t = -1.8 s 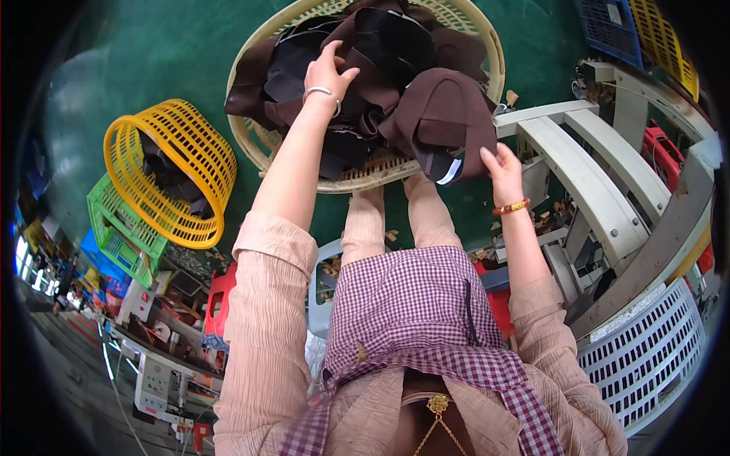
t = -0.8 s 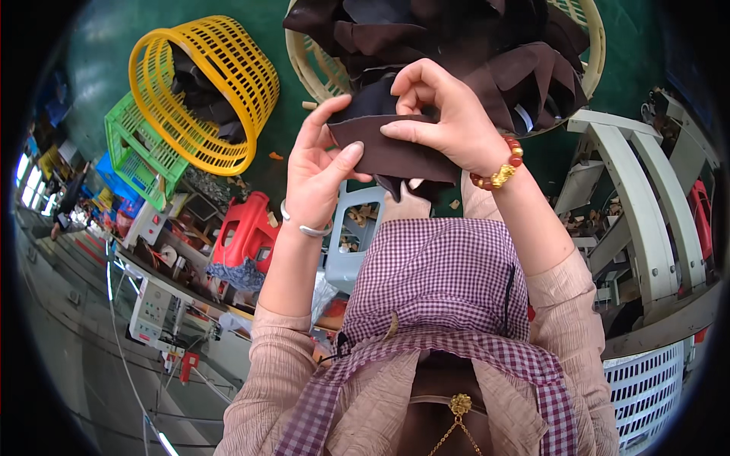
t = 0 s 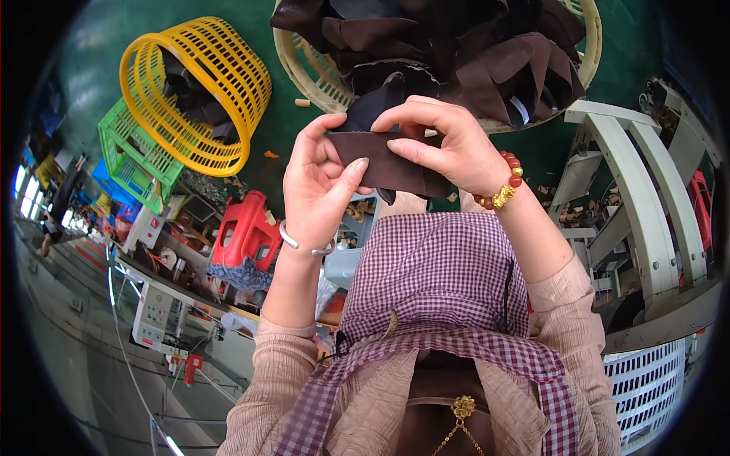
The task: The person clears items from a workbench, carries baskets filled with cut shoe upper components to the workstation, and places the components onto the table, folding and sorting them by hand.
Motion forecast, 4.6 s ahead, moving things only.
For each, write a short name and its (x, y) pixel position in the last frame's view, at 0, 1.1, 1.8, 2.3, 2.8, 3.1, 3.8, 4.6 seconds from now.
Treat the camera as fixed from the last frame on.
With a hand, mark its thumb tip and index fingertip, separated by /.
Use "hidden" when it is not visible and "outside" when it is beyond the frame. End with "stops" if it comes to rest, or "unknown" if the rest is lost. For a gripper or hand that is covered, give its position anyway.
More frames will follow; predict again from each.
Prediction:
white plastic basket: (643, 393) (643, 393) (621, 381) (623, 377) (610, 406) outside (469, 25) (426, 46)
bundle of brown shoe uppers: hidden (620, 401) (611, 393) (610, 397) outside outside (410, 32) (373, 71)
brown shoe upper with black lining: (388, 148) (602, 355) hidden hidden hidden hidden hidden hidden
left hand: (364, 161)/(340, 117) (575, 370)/(623, 357) unknown
right hand: (397, 149)/(382, 127) (510, 332)/(518, 325) (592, 402)/(595, 395) (591, 412)/(597, 405) outside unknown

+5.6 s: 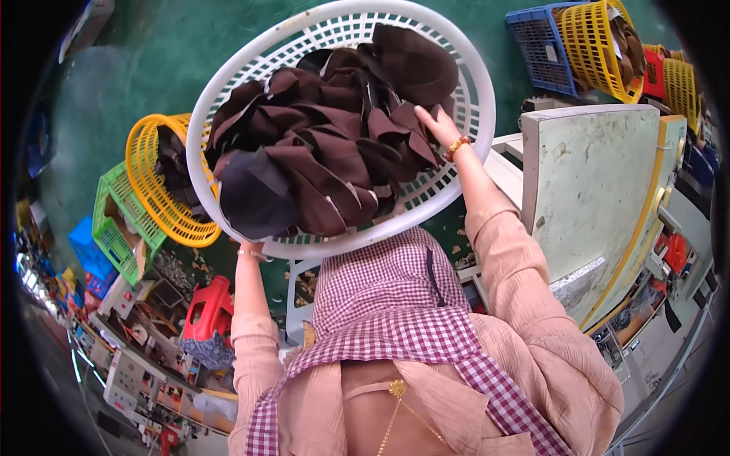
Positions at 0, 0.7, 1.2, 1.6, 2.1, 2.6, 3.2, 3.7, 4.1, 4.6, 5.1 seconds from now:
bundle of brown shoe uppers: (319, 154) (318, 157) (342, 172) (323, 189) (284, 259) (576, 338) (617, 308) (621, 306) (614, 291) (613, 280) (613, 280)
brown shoe upper with black lining: hidden hidden hidden hidden hidden hidden hidden (611, 302) (586, 262) (581, 235) (578, 226)
left hand: (272, 223)/(259, 205) (286, 213)/(276, 203) (317, 219)/(310, 204) (309, 239)/(279, 218) (316, 308)/(289, 285) (435, 337)/(458, 333) (597, 312)/(618, 297) (593, 311)/(603, 316) (567, 257)/(618, 244) (572, 221)/(584, 187) (554, 202)/(530, 175)
right hand: (418, 109)/(425, 98) (322, 89)/(341, 61) (337, 155)/(340, 131) (332, 188)/(332, 173) (322, 321)/(314, 310) (581, 439)/(604, 417) (603, 351)/(617, 348) (588, 346)/(610, 342) (614, 297)/(628, 296) (604, 244)/(622, 234) (603, 259)/(605, 252)

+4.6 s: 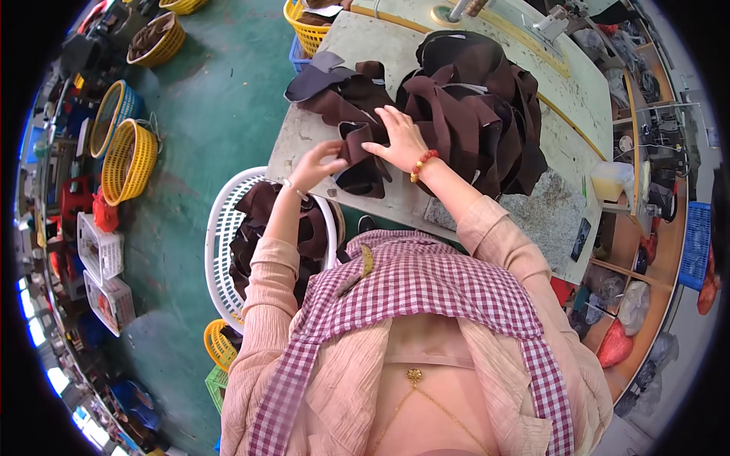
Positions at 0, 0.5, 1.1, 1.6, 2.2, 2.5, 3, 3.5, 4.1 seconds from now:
brown shoe upper with black lining: (363, 160) (363, 157) (368, 187) (323, 220) (270, 266) (244, 253) (292, 241) (259, 245) (266, 269)
brown shoe upper with black lining: (325, 85) (325, 85) (325, 85) (325, 85) (318, 93) (259, 111) (306, 231) (251, 242) hidden
left hand: (344, 167)/(341, 141) (340, 171)/(328, 175) (336, 202)/(343, 200) (319, 250)/(306, 229) (285, 290)/(286, 270) (229, 262)/(231, 238) (281, 240)/(297, 239) (239, 265)/(242, 243) (260, 281)/(257, 266)
right hand: (373, 142)/(382, 115) (390, 143)/(391, 137) (380, 150)/(379, 148) (306, 187)/(307, 186) (356, 74)/(356, 75) (298, 126)/(276, 109) (327, 279)/(330, 273) (315, 256)/(307, 251) (259, 244)/(253, 237)

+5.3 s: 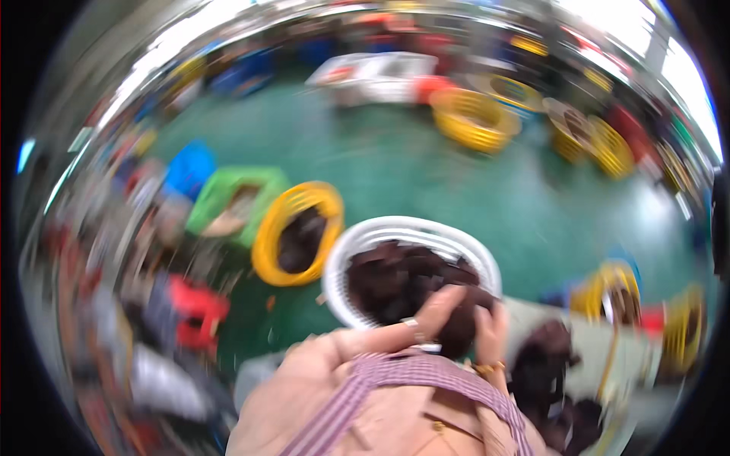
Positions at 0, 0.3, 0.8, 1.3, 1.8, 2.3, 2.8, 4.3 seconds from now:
brown shoe upper with black lining: (459, 319) (489, 301) (481, 320) (485, 322) (493, 332) (509, 354) (491, 369) (495, 334)
brown shoe upper with black lining: (522, 385) (522, 385) (522, 385) (527, 409) (520, 418) (532, 396) (475, 369) hidden
left hand: (458, 293)/(469, 294) (478, 327)/(489, 323) (484, 318)/(488, 316) (490, 314)/(493, 312) (505, 325)/(506, 326) (530, 346)/(529, 351) (491, 357)/(494, 362) (503, 294)/(501, 307)
right hand: (479, 310)/(482, 302) (483, 317)/(499, 306) (512, 370)/(523, 368) (532, 403)/(548, 399) (546, 426)/(552, 419) (573, 403)/(578, 386) (559, 350)/(552, 349) (564, 365)/(572, 370)

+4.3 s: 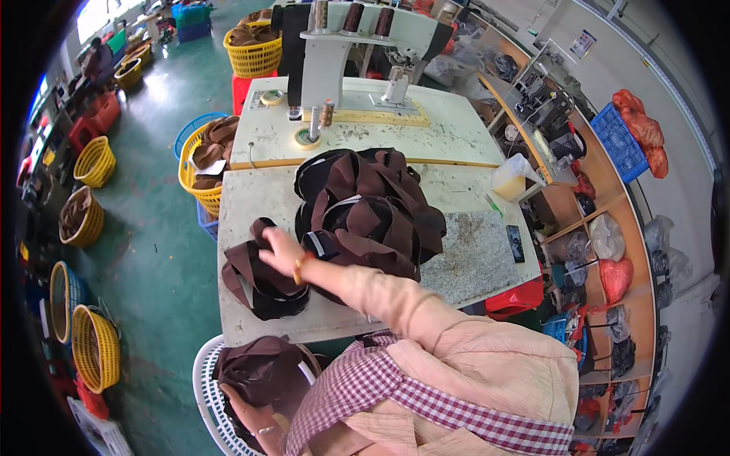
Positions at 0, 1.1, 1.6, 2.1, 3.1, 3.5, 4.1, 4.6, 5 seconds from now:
brown shoe upper with black lining: (260, 367) (258, 376) (269, 379) (274, 371) (259, 385) (255, 380) (400, 325) (533, 249) (539, 297)
brown shoe upper with black lining: (271, 256) (265, 209) (283, 328) (282, 359) hidden hidden hidden hidden hidden
brown shoe upper with black lining: (257, 291) (257, 291) (257, 291) (257, 291) (265, 270) (243, 289) (518, 277) (553, 298) (540, 299)
left hand: (220, 386)/(233, 369) (242, 375)/(243, 365) (250, 343)/(245, 320) (235, 361)/(243, 342) (256, 407)/(234, 398) (246, 403)/(205, 388) (384, 303)/(375, 276) (535, 231)/(536, 234) (538, 260)/(526, 276)
right hand: (263, 253)/(267, 237) (283, 168)/(270, 166) (256, 328)/(243, 325) (257, 362)/(235, 333) (239, 293)/(251, 274) (242, 290)/(241, 277) (522, 280)/(506, 272) (555, 295)/(542, 286) (545, 287)/(541, 272)

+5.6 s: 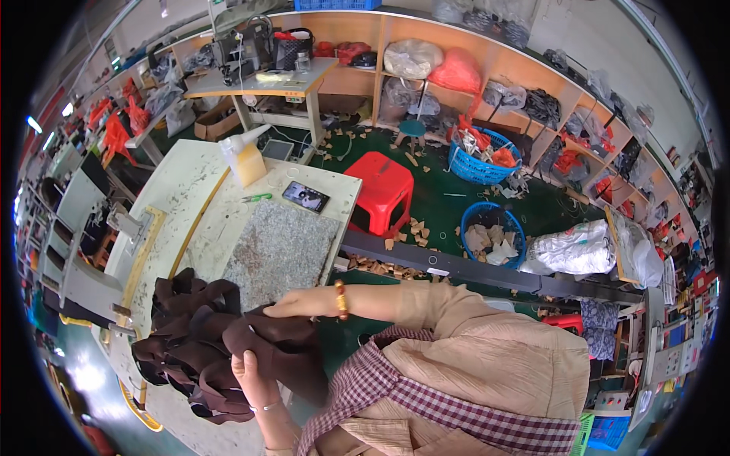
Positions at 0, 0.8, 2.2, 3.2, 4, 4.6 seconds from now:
brown shoe upper with black lining: (276, 351) (339, 360) (385, 217) (348, 192) (340, 294) (273, 296)
left hand: (247, 354)/(247, 341) (326, 365)/(318, 355) (362, 219)/(350, 206) (316, 193)/(312, 178) (351, 317)/(341, 296) (277, 332)/(229, 312)
right hand: (268, 312)/(279, 327) (338, 357)/(341, 329) (384, 199)/(372, 190) (359, 195)/(352, 155) (369, 300)/(360, 296) (273, 244)/(259, 284)

